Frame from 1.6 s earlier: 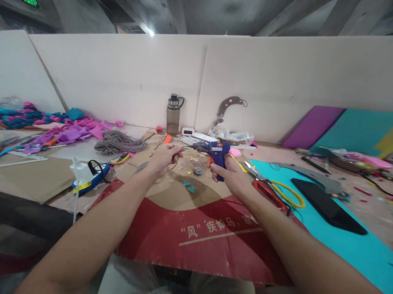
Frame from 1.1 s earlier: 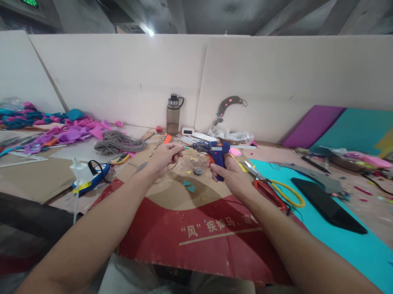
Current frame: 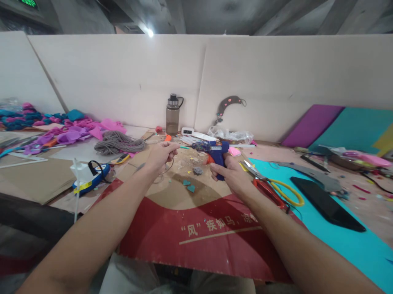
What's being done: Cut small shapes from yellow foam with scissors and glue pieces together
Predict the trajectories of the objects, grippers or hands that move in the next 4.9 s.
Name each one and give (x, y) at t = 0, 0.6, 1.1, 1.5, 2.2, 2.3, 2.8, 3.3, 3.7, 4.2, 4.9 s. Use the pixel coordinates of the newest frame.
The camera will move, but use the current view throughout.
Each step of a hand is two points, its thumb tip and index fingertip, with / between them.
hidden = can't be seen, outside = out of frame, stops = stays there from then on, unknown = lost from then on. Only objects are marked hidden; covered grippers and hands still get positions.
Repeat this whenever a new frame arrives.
blue hot glue gun: (215, 153) (222, 161) (221, 164) (225, 164) stops
thin cord with a small foam piece: (174, 154) (177, 154) (180, 155) (183, 157) (184, 158) (184, 157) (183, 157) (180, 155) (180, 156) (182, 158) (182, 159)
left hand: (180, 145)/(176, 150) (184, 145)/(181, 149) (189, 148)/(184, 152) (191, 151)/(187, 154) (192, 152)/(187, 154) (192, 152)/(187, 155) (190, 151)/(187, 153) (187, 148)/(183, 153) (186, 149)/(183, 154) (189, 152)/(185, 158) (189, 153)/(186, 158)
right hand: (210, 163)/(213, 159) (217, 165)/(221, 168) (220, 167)/(228, 172) (220, 159)/(218, 163) (214, 162)/(213, 165) (215, 162)/(212, 164) (208, 167)/(207, 171) (206, 170)/(204, 172) (201, 174)/(201, 177) stops

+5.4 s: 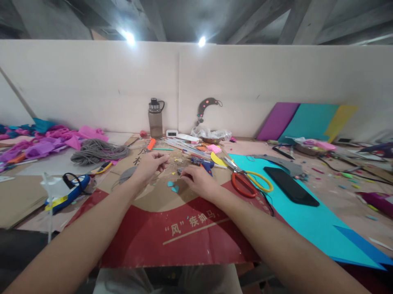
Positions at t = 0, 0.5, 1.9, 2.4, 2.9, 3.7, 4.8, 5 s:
small yellow foam piece: hidden hidden hidden hidden hidden (181, 156) (185, 149) (186, 151)
right hand: (183, 177)/(182, 181) (184, 177)/(182, 180) (187, 168)/(186, 169) (187, 169)/(186, 170) (185, 168)/(185, 174) (186, 148)/(183, 156) (189, 152)/(188, 152) (192, 150)/(191, 150)

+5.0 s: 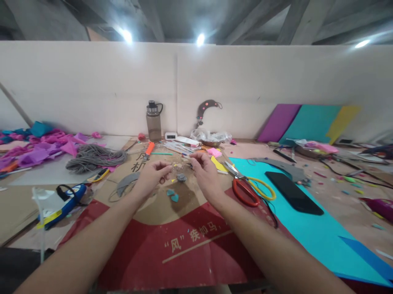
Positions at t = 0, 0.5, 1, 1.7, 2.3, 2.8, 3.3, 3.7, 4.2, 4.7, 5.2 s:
small yellow foam piece: (186, 159) (183, 167) (183, 168) hidden hidden hidden hidden (179, 158) (175, 159) (174, 162) (173, 163)
right hand: (192, 158)/(191, 157) (187, 168)/(185, 166) (187, 169)/(186, 171) unknown

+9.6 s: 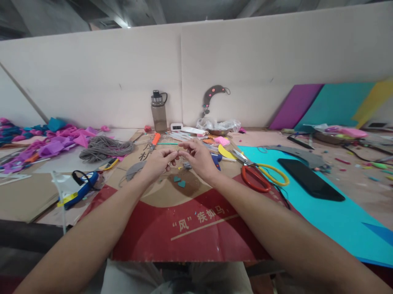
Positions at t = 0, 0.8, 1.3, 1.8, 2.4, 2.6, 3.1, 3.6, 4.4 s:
thin cord with a small foam piece: (177, 154) (178, 155) (180, 154) (180, 154) (180, 155) (180, 155) (175, 153) (179, 154) (168, 154)
left hand: (180, 152)/(180, 158) (181, 153)/(181, 159) (180, 150)/(182, 157) (181, 151)/(177, 158) (182, 152)/(178, 161) (183, 152)/(178, 162) (177, 148)/(176, 155) (181, 150)/(181, 155) (175, 146)/(171, 152)
right hand: (180, 151)/(178, 146) (181, 151)/(181, 152) (184, 147)/(186, 157) (184, 146)/(187, 153) (185, 145)/(192, 155) (189, 140)/(195, 156) (180, 149)/(177, 145) (182, 150)/(182, 151) unknown

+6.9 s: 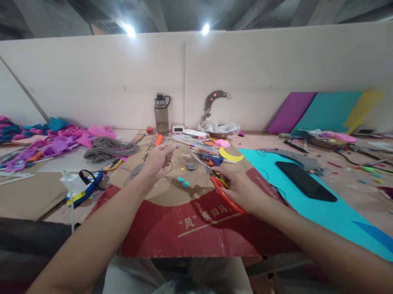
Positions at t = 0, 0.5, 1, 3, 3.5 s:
scissors with red and yellow handles: (217, 180) (209, 202) (209, 202) (206, 200) (225, 191)
thin cord with a small foam piece: (173, 154) (177, 154) (186, 159) (182, 159) (173, 155)
left hand: (177, 144)/(175, 149) (181, 146)/(179, 150) (189, 152)/(185, 159) (187, 153)/(186, 157) (176, 149)/(176, 150)
right hand: (216, 184)/(207, 172) (206, 187)/(198, 180) (187, 155)/(184, 151) (209, 188)/(203, 190) (228, 196)/(215, 179)

